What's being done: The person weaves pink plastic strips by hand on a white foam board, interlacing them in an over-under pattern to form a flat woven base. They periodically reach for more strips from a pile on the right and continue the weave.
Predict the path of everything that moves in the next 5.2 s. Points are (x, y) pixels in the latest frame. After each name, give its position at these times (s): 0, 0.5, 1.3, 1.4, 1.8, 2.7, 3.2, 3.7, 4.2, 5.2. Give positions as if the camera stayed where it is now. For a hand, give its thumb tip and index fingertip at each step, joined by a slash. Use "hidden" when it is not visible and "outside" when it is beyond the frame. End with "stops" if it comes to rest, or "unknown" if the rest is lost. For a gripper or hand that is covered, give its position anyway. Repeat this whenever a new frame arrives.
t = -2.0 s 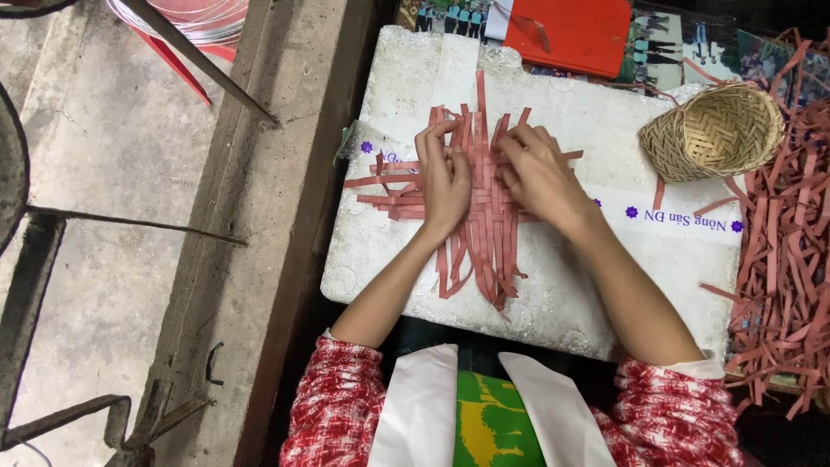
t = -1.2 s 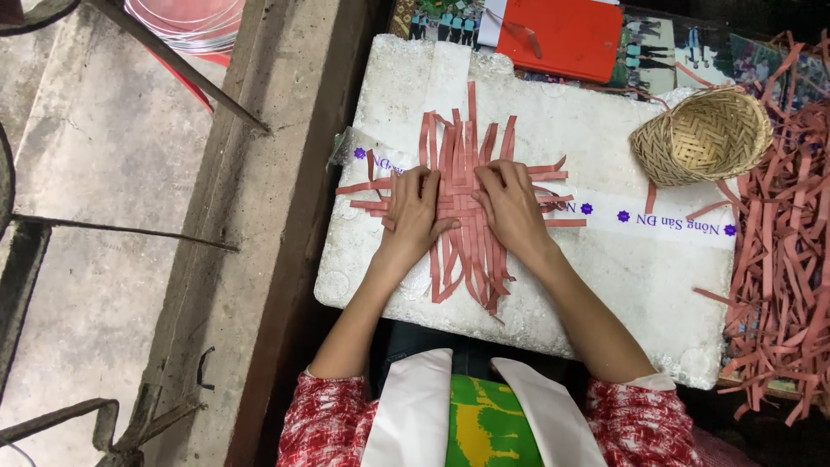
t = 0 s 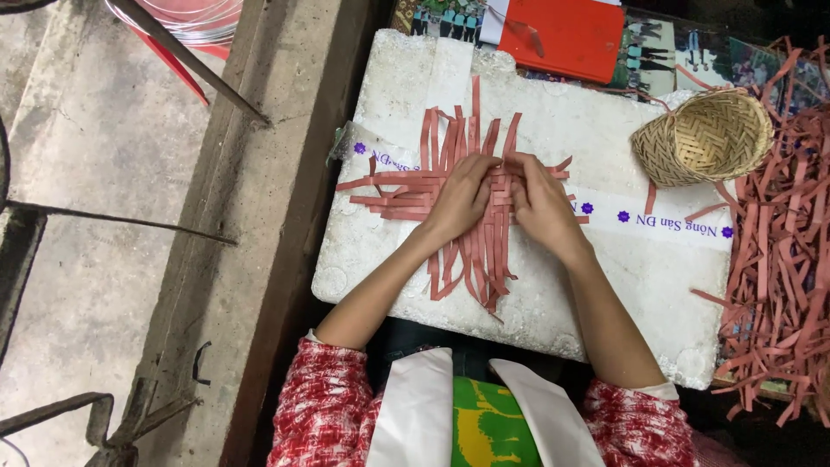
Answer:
left hand: (485, 183)/(501, 164) (493, 183)/(506, 164) (481, 171)/(493, 174) (479, 172)/(492, 172) (480, 176)/(493, 174) (487, 173)/(495, 161) (491, 183)/(491, 156) (493, 185)/(490, 155) (500, 190)/(505, 155) (472, 185)/(487, 146)
right hand: (515, 186)/(505, 157) (533, 174)/(530, 173) (515, 132)/(507, 107) (510, 132)/(502, 114) (516, 138)/(513, 135) (519, 179)/(513, 190) (518, 131)/(514, 108) (514, 183)/(512, 153) (495, 241)/(508, 195) (496, 229)/(513, 185)

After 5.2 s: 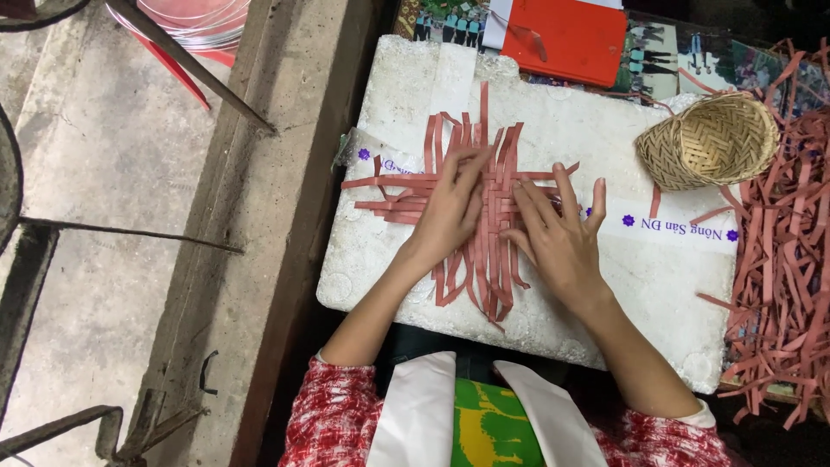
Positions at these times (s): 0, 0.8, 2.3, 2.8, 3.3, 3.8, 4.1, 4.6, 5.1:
left hand: (475, 189)/(490, 151) (406, 198)/(421, 180) (427, 174)/(415, 139) (426, 175)/(430, 164) (429, 184)/(435, 180) (429, 184)/(428, 152) (430, 193)/(428, 154) (443, 205)/(454, 182) (470, 208)/(447, 173)
right hand: (499, 233)/(516, 189) (433, 176)/(424, 168) (455, 181)/(444, 175) (454, 182)/(443, 174) (442, 172)/(435, 164) (448, 178)/(438, 156) (467, 183)/(461, 159) (514, 200)/(513, 177) (480, 205)/(489, 177)

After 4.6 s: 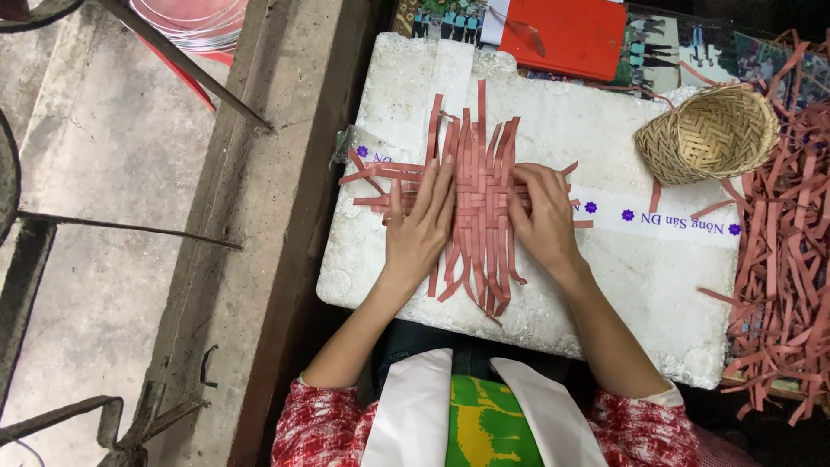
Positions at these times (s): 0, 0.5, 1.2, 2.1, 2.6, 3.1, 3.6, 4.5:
left hand: (439, 200)/(450, 177) (467, 203)/(444, 168) (466, 204)/(444, 173) (512, 212)/(504, 165) (517, 219)/(522, 175) stops
right hand: (511, 194)/(510, 171) (478, 200)/(487, 171) (477, 200)/(487, 178) (566, 173)/(592, 150) (561, 174)/(565, 175) (584, 165)/(577, 165) (559, 168)/(558, 157) (582, 174)/(585, 163)

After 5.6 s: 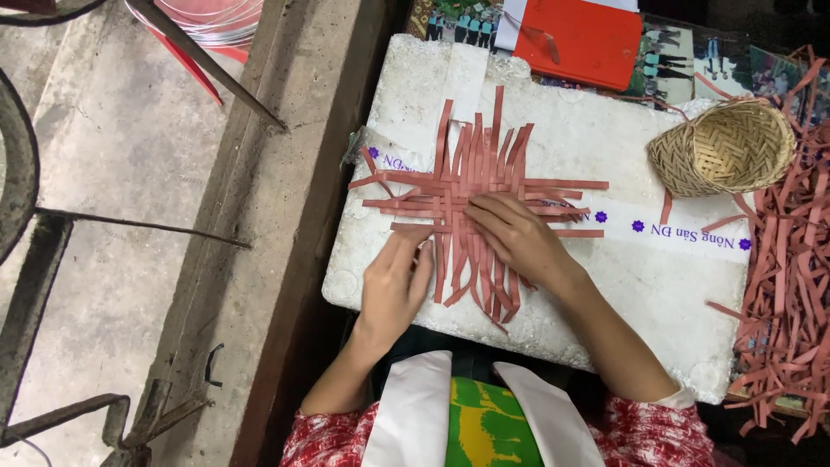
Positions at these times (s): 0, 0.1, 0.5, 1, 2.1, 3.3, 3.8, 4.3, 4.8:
left hand: (427, 245)/(431, 230) (442, 247)/(437, 232) (453, 238)/(429, 213) (444, 237)/(428, 205) (445, 243)/(439, 207) (468, 237)/(473, 194) (468, 216)/(470, 197) (466, 210)/(469, 201) (455, 197)/(478, 168)
right hand: (479, 225)/(466, 211) (476, 226)/(463, 212) (474, 225)/(463, 213) (475, 224)/(451, 213) (477, 226)/(456, 219) (499, 241)/(494, 211) (494, 232)/(493, 211) (497, 229)/(494, 212) (507, 225)/(495, 209)

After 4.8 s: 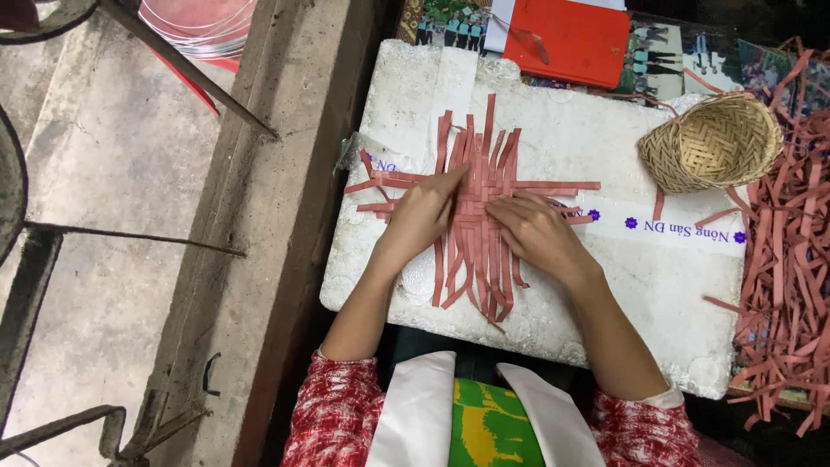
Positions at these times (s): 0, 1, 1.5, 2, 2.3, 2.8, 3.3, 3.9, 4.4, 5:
left hand: (448, 199)/(470, 169) (435, 230)/(463, 195) (447, 226)/(467, 192) (465, 211)/(464, 181) (464, 212)/(449, 174) (467, 214)/(445, 182) (470, 210)/(458, 174) (496, 239)/(504, 190) (492, 237)/(520, 180) (511, 239)/(517, 178)
right hand: (501, 225)/(489, 209) (487, 227)/(488, 214) (492, 227)/(487, 211) (490, 215)/(490, 182) (488, 216)/(485, 183) (484, 216)/(484, 183) (490, 213)/(485, 184) (522, 226)/(520, 213) (523, 233)/(524, 215) (520, 232)/(523, 208)

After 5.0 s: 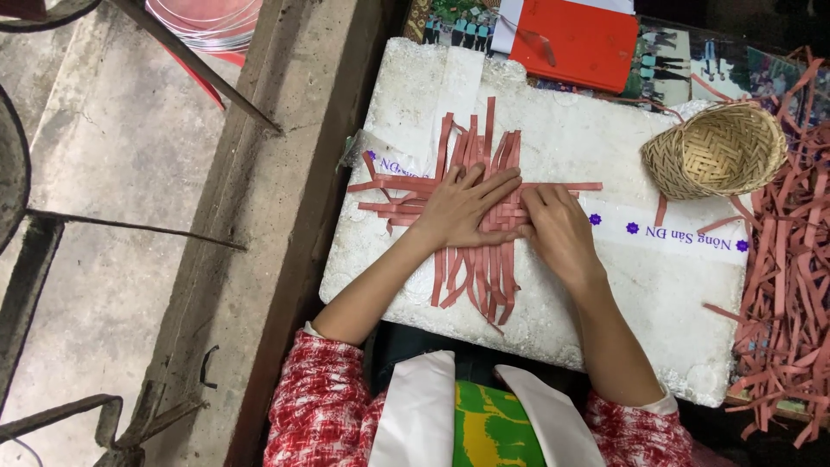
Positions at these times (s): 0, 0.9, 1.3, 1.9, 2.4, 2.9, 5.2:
left hand: (513, 240)/(520, 179) (513, 239)/(521, 177) (446, 215)/(454, 188) (448, 246)/(433, 221) (448, 250)/(435, 223) (453, 216)/(457, 185) (489, 220)/(493, 172)
right hand: (522, 233)/(527, 210) (523, 233)/(526, 215) (512, 217)/(513, 209) (470, 209)/(433, 206) (468, 211)/(438, 211) (480, 207)/(458, 198) outside

